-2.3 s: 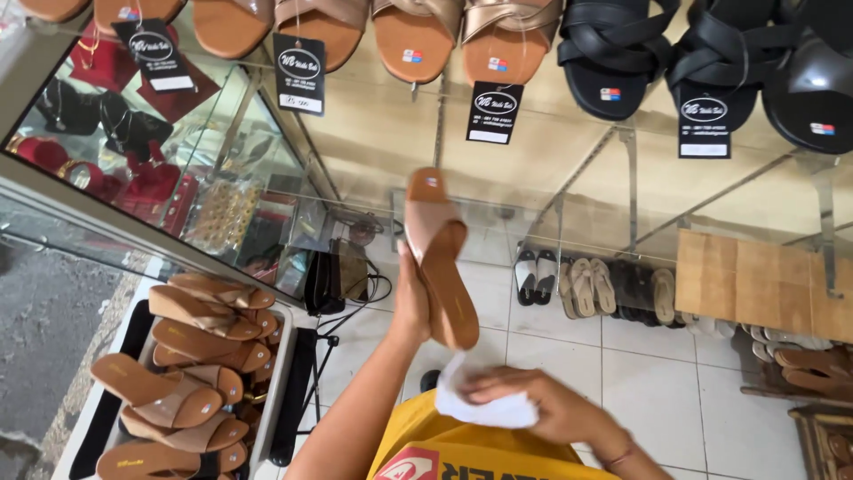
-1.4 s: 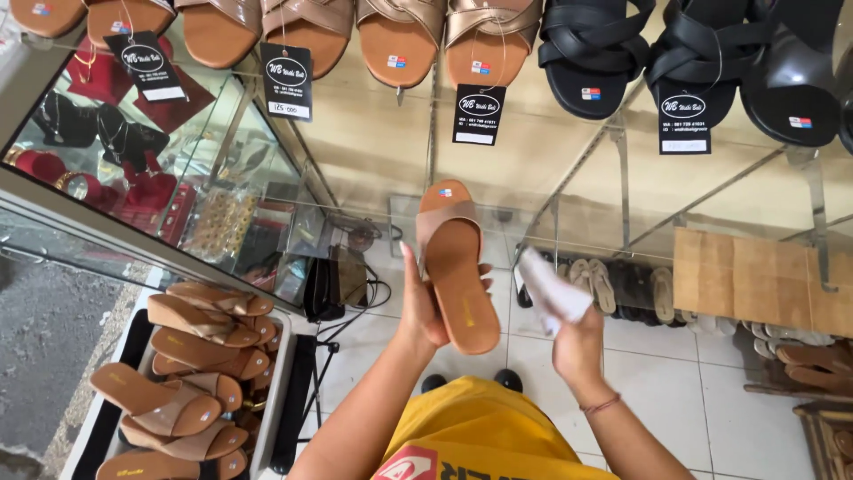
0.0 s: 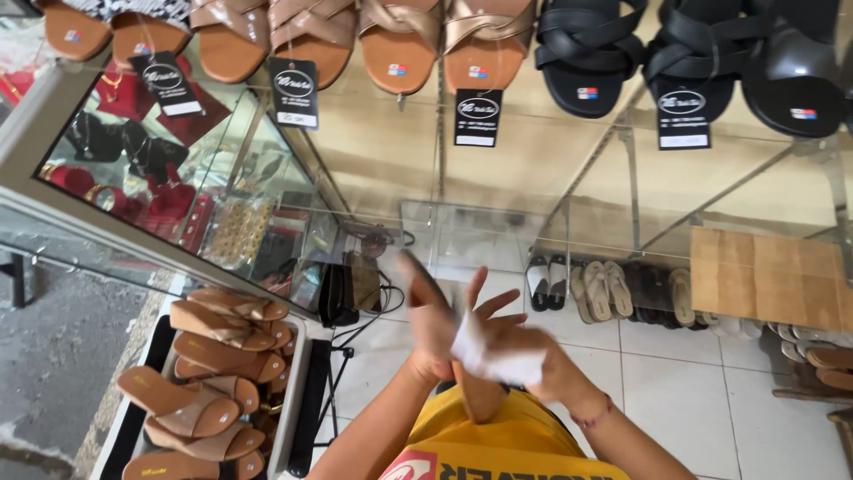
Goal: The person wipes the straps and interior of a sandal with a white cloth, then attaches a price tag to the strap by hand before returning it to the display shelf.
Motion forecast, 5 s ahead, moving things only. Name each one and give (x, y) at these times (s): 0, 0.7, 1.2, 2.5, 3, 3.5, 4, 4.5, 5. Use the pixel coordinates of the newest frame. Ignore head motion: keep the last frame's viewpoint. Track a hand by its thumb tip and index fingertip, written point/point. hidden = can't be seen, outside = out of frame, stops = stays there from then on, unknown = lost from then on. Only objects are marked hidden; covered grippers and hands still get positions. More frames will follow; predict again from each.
tan slide sandal with glossy beige strap: (446, 327) (437, 339) (484, 315) (467, 273) (450, 271) (503, 325) (578, 319) (723, 321) (801, 371)
white cloth: (496, 357) (505, 389) (486, 328) (470, 329) (493, 393) (542, 232) (589, 334) (786, 446) outside
left hand: (463, 298)/(487, 276) (403, 288)/(474, 272) (449, 307)/(482, 301) (420, 263)/(458, 256) (408, 255)/(449, 262) (486, 295)/(505, 317) (548, 291)/(571, 296) (687, 298)/(708, 308) (779, 338)/(775, 372)
right hand: (506, 367)/(492, 362) (503, 402)/(486, 382) (489, 354)/(481, 322) (484, 354)/(471, 321) (497, 411)/(484, 379) (522, 256)/(540, 218) (575, 332)/(571, 310) (772, 447)/(778, 412) outside

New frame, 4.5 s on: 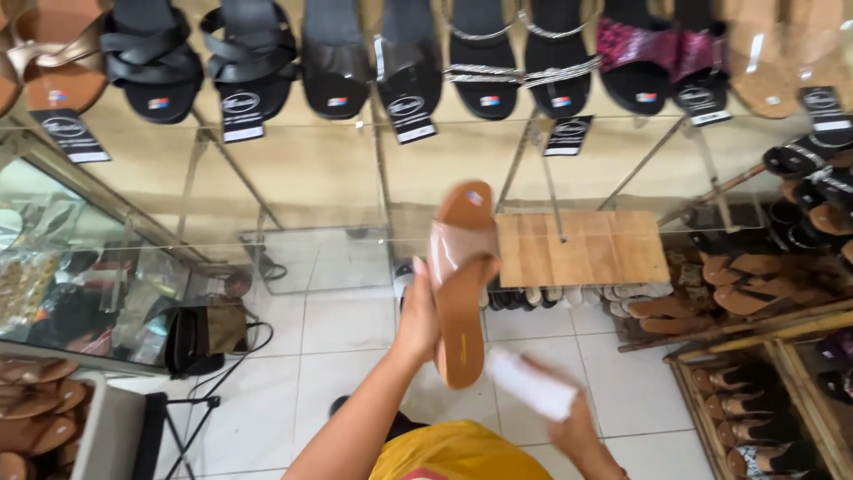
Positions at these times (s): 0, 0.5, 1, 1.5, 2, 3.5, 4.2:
tan slide sandal with glossy beige strap: (462, 283) (535, 314) (564, 248) (574, 206) (648, 237) (637, 228) (776, 227)
white cloth: (530, 384) (609, 209) (576, 268) (594, 232) (654, 205) (725, 278) (805, 244)
left hand: (420, 265)/(460, 275) (509, 289)/(522, 322) (529, 224)/(542, 246) (540, 203)/(561, 213) (639, 234)/(613, 226) (624, 233)/(635, 214) (775, 255)/(769, 219)
right hand: (522, 388)/(522, 355) (612, 224)/(612, 197) (575, 277)/(575, 255) (601, 262)/(586, 229) (670, 229)/(666, 199) (734, 293)/(709, 282) (824, 231)/(786, 226)

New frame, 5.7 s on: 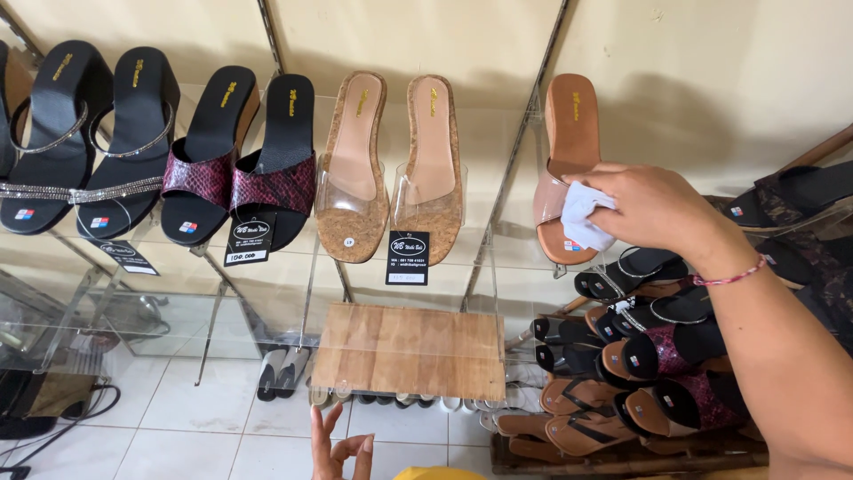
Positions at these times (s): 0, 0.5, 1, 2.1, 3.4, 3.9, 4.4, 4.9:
white cloth: (585, 216) (488, 381) (317, 469) outside outside outside outside outside
left hand: (365, 440)/(308, 413) (393, 462)/(361, 414) outside/(311, 463) outside outside outside outside outside
right hand: (594, 214)/(567, 182) (510, 391)/(486, 360) (330, 461)/(319, 452) outside outside outside outside outside

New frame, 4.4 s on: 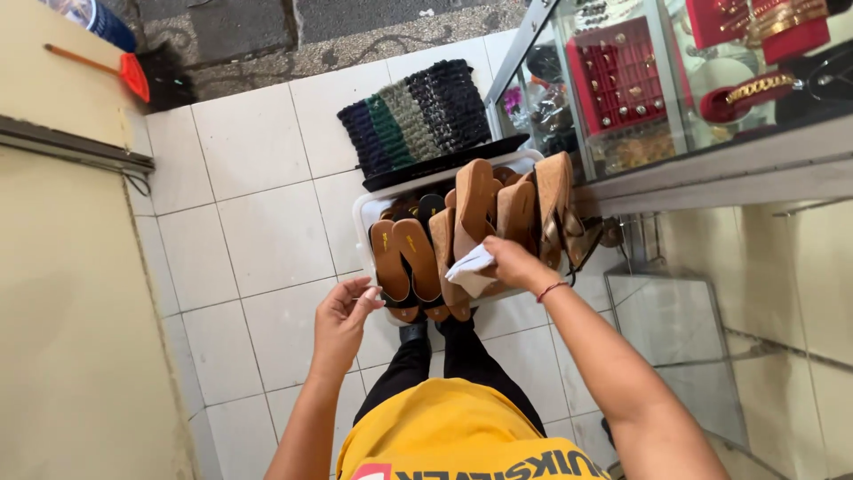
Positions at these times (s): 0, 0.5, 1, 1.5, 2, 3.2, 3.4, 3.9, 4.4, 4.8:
tan slide sandal with glossy beige strap: (475, 224) (472, 267) (488, 272) (484, 286) (492, 301) (621, 447) (622, 382) (667, 398) (668, 463) (594, 379)
white cloth: (472, 268) (525, 251) (546, 317) (496, 364) (494, 390) (715, 439) outside outside outside outside
left hand: (370, 291)/(371, 279) (480, 320)/(454, 230) (454, 258)/(506, 261) (443, 271)/(495, 274) (455, 281)/(506, 297) (613, 418)/(639, 412) (588, 375)/(638, 373) (630, 394)/(686, 398) (638, 479)/(676, 444) (566, 382)/(608, 374)
right hand: (482, 262)/(476, 254) (535, 244)/(515, 227) (525, 347)/(537, 312) (494, 386)/(493, 355) (487, 411)/(494, 379) (711, 473)/(721, 426) outside outside outside outside

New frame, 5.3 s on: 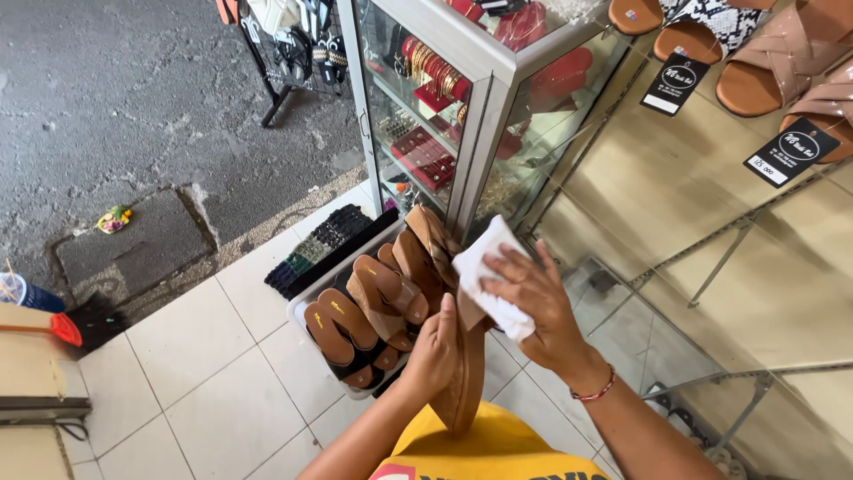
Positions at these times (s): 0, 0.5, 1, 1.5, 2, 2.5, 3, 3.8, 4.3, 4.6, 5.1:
tan slide sandal with glossy beige strap: (467, 340) (468, 330) (464, 336) (472, 339) (474, 337) (466, 323) (471, 327) (431, 305) (449, 340) (425, 299) (451, 290)
white cloth: (494, 277) (465, 323) (482, 310) (478, 310) (495, 305) (538, 270) (469, 327) (479, 386) (506, 261) (443, 345) (460, 315)
left hand: (449, 311)/(479, 329) (464, 326)/(473, 317) (446, 315)/(471, 324) (455, 319)/(475, 325) (461, 317)/(484, 317) (424, 308)/(461, 311) (438, 311)/(471, 327) (392, 288)/(433, 293) (415, 312)/(456, 327) (384, 292)/(425, 287) (413, 273)/(458, 274)
right hand: (493, 317)/(475, 290) (461, 353)/(451, 332) (483, 353)/(470, 334) (481, 344)/(464, 328) (501, 334)/(496, 313) (538, 286)/(539, 252) (461, 333)/(462, 316) (495, 390)/(477, 363) (512, 275)/(499, 251) (450, 373)/(439, 340) (455, 339)/(449, 304)

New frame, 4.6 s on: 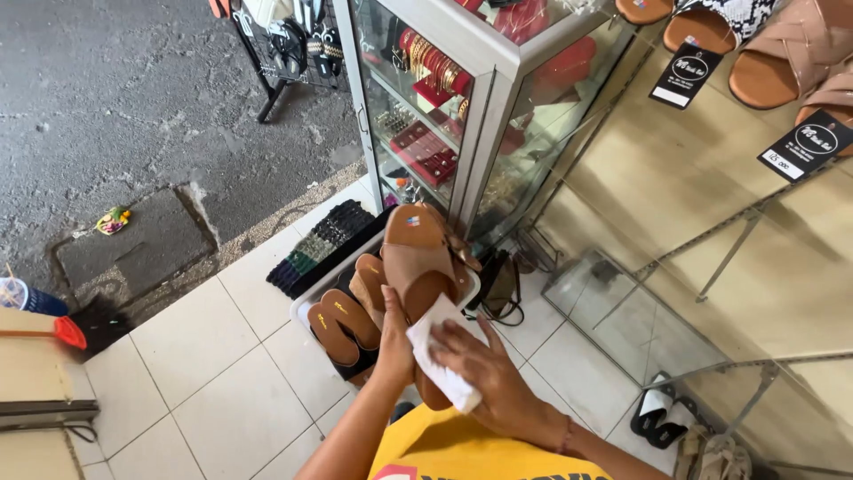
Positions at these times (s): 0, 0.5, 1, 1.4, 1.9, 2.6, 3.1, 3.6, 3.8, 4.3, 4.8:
tan slide sandal with glossy beige strap: (424, 303) (450, 294) (418, 264) (417, 272) (432, 276) (457, 334) (447, 344) (533, 377) (604, 435) outside outside
white cloth: (444, 352) (460, 321) (496, 379) (452, 303) (515, 276) (527, 296) (531, 403) (533, 397) (610, 447) outside outside
left hand: (382, 297)/(424, 290) (411, 279)/(457, 277) (384, 258)/(430, 250) (403, 264)/(436, 258) (435, 269)/(450, 263) (458, 327)/(490, 315) (441, 320)/(475, 322) (501, 333)/(547, 352) (585, 381)/(619, 388) (699, 431)/(737, 479) outside
right hand: (453, 380)/(440, 346) (457, 346)/(449, 310) (495, 397)/(476, 369) (456, 350)/(434, 328) (514, 293)/(509, 266) (521, 317)/(527, 290) (524, 423)/(518, 392) (535, 407)/(534, 372) (605, 454)/(607, 418) outside outside

